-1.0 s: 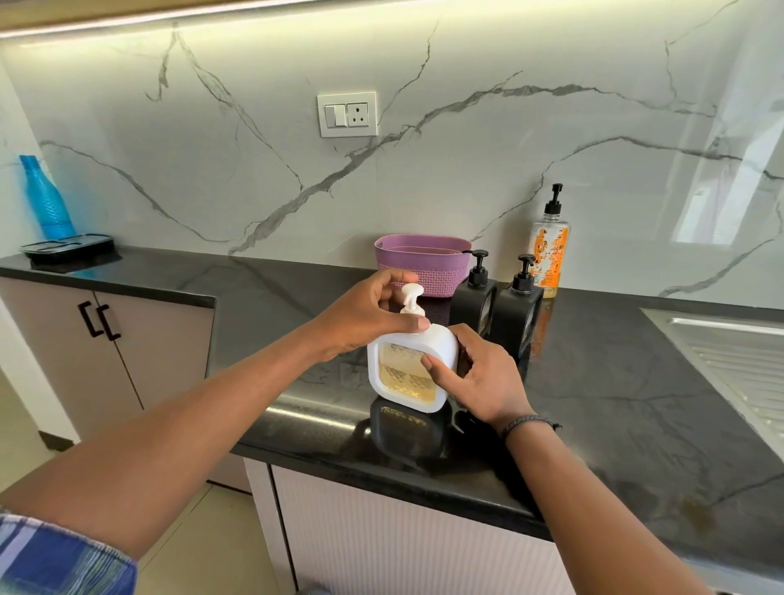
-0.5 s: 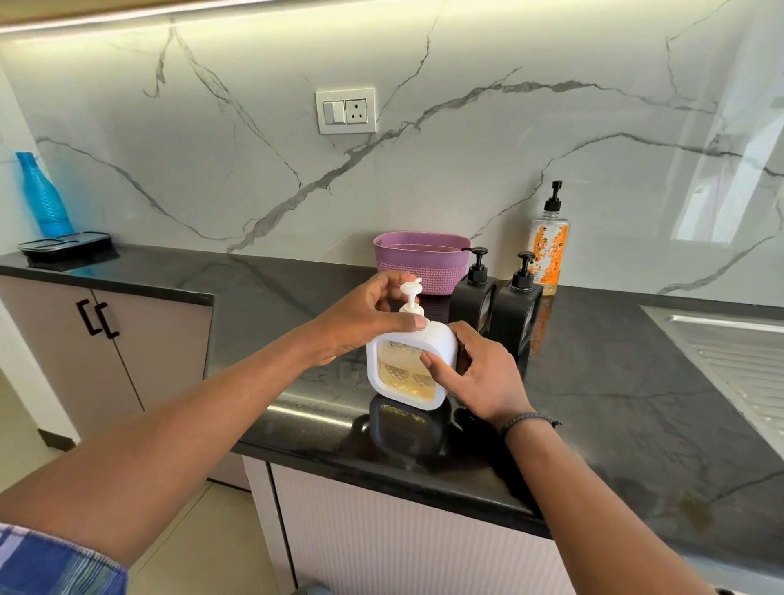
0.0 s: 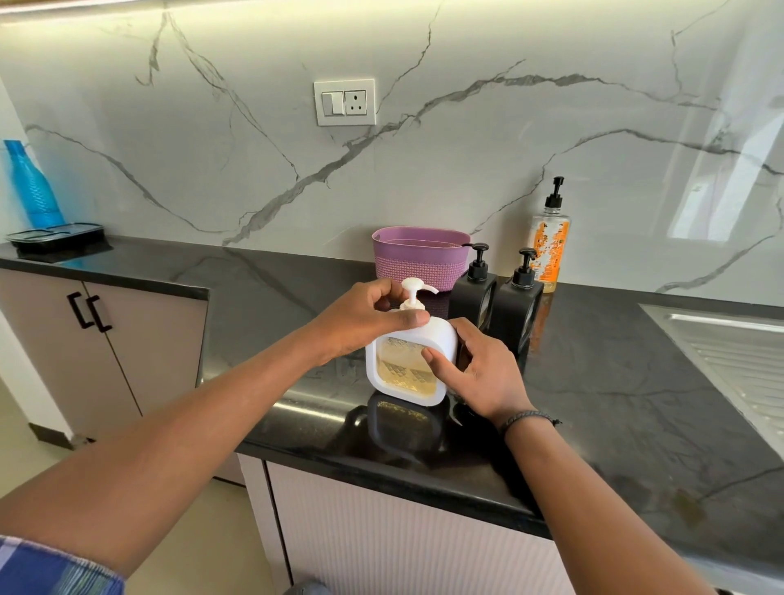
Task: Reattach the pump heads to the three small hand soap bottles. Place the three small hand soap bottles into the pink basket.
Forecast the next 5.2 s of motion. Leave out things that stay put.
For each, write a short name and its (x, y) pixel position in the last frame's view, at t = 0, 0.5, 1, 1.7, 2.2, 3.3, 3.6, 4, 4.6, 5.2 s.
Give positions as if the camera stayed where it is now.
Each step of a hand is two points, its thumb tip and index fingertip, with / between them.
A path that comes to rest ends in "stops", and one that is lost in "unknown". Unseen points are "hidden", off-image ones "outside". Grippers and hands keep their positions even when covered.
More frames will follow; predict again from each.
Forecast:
white square soap bottle with pump: (409, 358) (409, 358) (408, 358) (409, 357) (409, 357) (316, 255) (319, 294) (317, 301) (263, 264) (263, 264)
pink plastic basket: (420, 256) (420, 256) (420, 256) (421, 256) (344, 297) (281, 338) stops
black square soap bottle with pump: (472, 301) (472, 301) (472, 301) (472, 301) (472, 301) (472, 301) (457, 307) (418, 269) (295, 300) (317, 312)
left hand: (423, 312)/(417, 307) (421, 313)/(420, 307) (401, 305)/(415, 295) (402, 255)/(415, 245) (360, 294)/(379, 282) (312, 255)/(318, 225) (324, 293)/(328, 271) (328, 300)/(338, 273) (300, 302)/(313, 266) (320, 313)/(332, 277)
right hand: (426, 348)/(434, 329) (429, 347)/(431, 322) (438, 339)/(438, 311) (472, 310)/(461, 315) (462, 317)/(452, 320) (430, 266)/(458, 248) (448, 278)/(486, 271) (416, 250)/(440, 243) (321, 296)/(330, 274) (493, 295)/(530, 291)

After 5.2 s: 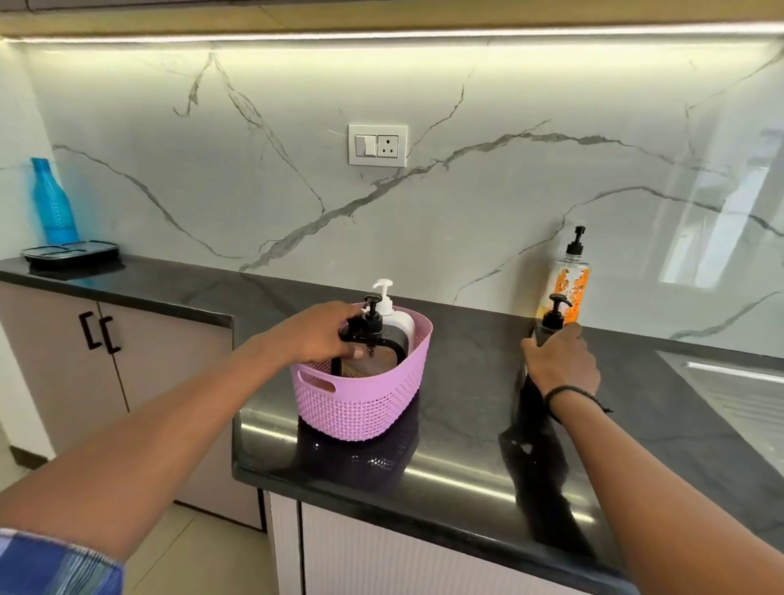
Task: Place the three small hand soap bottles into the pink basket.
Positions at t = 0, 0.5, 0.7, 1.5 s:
pink plastic basket: (363, 383) (363, 383) (363, 383) (388, 392)
black square soap bottle with pump: (370, 353) (375, 361) (387, 354) (387, 354)
black square soap bottle with pump: (545, 356) (456, 278) (394, 303) (392, 369)
left hand: (364, 352)/(373, 315) (348, 347)/(360, 317) (335, 325)/(353, 318) (356, 352)/(354, 320)
right hand: (530, 340)/(564, 338) (461, 280)/(478, 245) (420, 303)/(426, 269) (414, 370)/(413, 325)

